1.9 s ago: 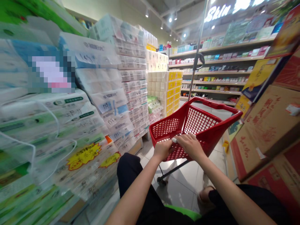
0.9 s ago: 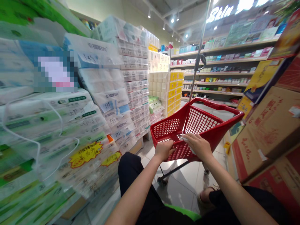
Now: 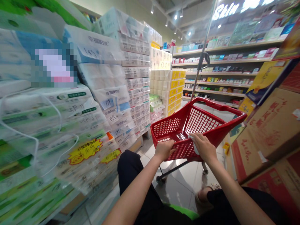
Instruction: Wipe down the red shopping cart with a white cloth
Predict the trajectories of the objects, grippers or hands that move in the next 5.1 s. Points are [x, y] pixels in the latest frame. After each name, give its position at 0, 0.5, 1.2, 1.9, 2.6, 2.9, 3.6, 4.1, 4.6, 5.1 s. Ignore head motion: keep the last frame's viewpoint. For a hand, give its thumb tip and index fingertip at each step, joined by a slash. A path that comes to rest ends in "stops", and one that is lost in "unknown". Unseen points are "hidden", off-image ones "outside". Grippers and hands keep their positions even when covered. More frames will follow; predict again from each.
red shopping cart: [191, 132] [191, 132] [191, 135] [190, 134] [190, 132] [191, 133] [194, 132] [195, 132] [191, 130] [184, 131]
white cloth: [194, 143] [185, 145] [193, 144] [184, 146] [184, 148] [186, 153] [191, 151] [199, 158] [202, 152] [192, 161]
left hand: [176, 149]/[172, 146] [176, 147]/[171, 146] [177, 144]/[178, 138] [178, 147]/[180, 139] [175, 149]/[172, 148] [181, 153]/[177, 152] [180, 156]/[176, 151] [185, 158]/[184, 149] [182, 151]/[178, 144] [185, 153]/[180, 149]
right hand: [194, 140]/[190, 135] [185, 143]/[181, 138] [192, 139]/[189, 135] [186, 142]/[183, 136] [183, 143]/[179, 139] [185, 148]/[180, 143] [191, 145]/[187, 142] [198, 152]/[192, 147] [203, 145]/[197, 141] [192, 155]/[188, 145]

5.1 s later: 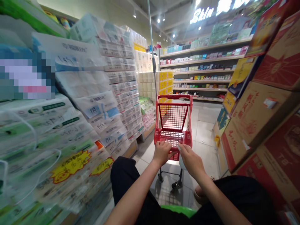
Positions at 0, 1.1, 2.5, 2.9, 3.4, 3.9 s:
white cloth: [182, 158] [194, 155] [198, 154] [192, 157] [203, 152] [189, 162]
left hand: [175, 152]/[170, 148] [181, 155]/[178, 151] [180, 156]/[180, 151] [181, 156]/[181, 151] [181, 157]/[180, 152] [185, 156]/[185, 152]
right hand: [181, 152]/[177, 144] [195, 148]/[192, 143] [199, 149]/[196, 142] [192, 150]/[188, 145] [203, 149]/[198, 141] [190, 154]/[185, 147]

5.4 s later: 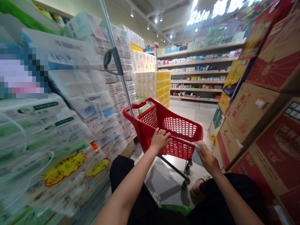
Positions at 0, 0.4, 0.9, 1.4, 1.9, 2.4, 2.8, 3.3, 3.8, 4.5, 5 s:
white cloth: [197, 155] [184, 151] [193, 151] [180, 150] [196, 152] [187, 150] [179, 146] [183, 148] [167, 143] [159, 143] [151, 137]
left hand: [171, 138]/[169, 135] [174, 138]/[171, 137] [175, 139]/[173, 138] [176, 139]/[175, 138] [176, 139]/[175, 139] [180, 141]/[179, 137] [178, 141]/[181, 133] [188, 140]/[188, 135] [184, 143]/[183, 142] [177, 141]/[176, 140] [164, 137]/[163, 136]
right hand: [198, 149]/[194, 143] [184, 144]/[184, 138] [195, 148]/[192, 139] [181, 145]/[180, 136] [199, 150]/[196, 140] [185, 148]/[186, 136] [193, 141]/[195, 129] [189, 143]/[191, 144] [185, 147]/[186, 145] [183, 147]/[185, 145] [185, 147]/[188, 146]

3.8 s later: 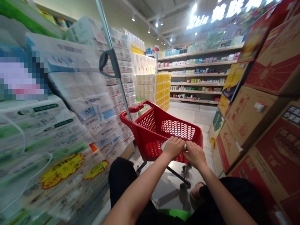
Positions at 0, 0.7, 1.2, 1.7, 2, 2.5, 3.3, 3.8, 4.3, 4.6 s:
white cloth: [166, 146] [158, 146] [151, 140] [163, 147] [155, 136] [163, 147] [165, 141] [161, 144] [174, 145] [167, 148]
left hand: [184, 146]/[182, 145] [177, 144]/[175, 143] [163, 140]/[163, 139] [182, 147]/[181, 144] [159, 138]/[160, 135] [180, 146]/[179, 142] [166, 141]/[166, 140] [162, 142]/[164, 138] [175, 146]/[174, 143] [167, 145]/[169, 141]

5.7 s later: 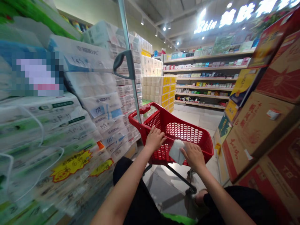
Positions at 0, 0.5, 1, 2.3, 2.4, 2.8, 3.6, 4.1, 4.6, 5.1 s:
red shopping cart: [169, 137] [174, 138] [174, 140] stops
white cloth: [177, 152] [176, 148] [187, 151] [192, 154] [197, 155] [201, 155] [213, 158] [183, 150] [211, 158] [180, 149]
left hand: [168, 138]/[168, 135] [173, 139]/[174, 137] [176, 142]/[174, 140] stops
right hand: [182, 149]/[184, 143] [176, 142]/[176, 140] [189, 147]/[189, 144] [194, 149]/[194, 146] [199, 150]/[200, 147] [203, 149]/[204, 147] [215, 155]/[215, 150] [184, 147]/[182, 142] [213, 154]/[211, 149] [182, 146]/[180, 140]

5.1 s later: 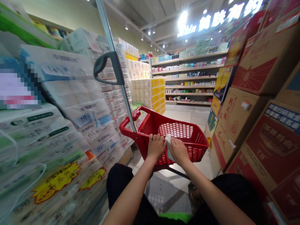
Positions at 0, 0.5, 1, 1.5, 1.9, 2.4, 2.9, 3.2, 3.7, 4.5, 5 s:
white cloth: [169, 147] [201, 151] [169, 147] [188, 150] [192, 150] [167, 147] [167, 147] [158, 146] [151, 143] [140, 140] [151, 140]
left hand: [166, 142]/[163, 140] [165, 142]/[163, 140] [165, 142]/[164, 139] [166, 144]/[164, 137] [166, 144]/[164, 136] [158, 145]/[162, 138] [143, 136]/[137, 126] [143, 136]/[137, 126] [138, 138]/[134, 127] [137, 136]/[136, 129] [142, 136]/[137, 129]
right hand: [170, 144]/[169, 139] [202, 149]/[200, 141] [170, 145]/[170, 139] [188, 147]/[188, 142] [194, 146]/[194, 141] [166, 142]/[166, 141] [166, 141]/[167, 141] [157, 140]/[157, 137] [151, 138]/[150, 137] [139, 132]/[138, 128] [151, 132]/[149, 130]

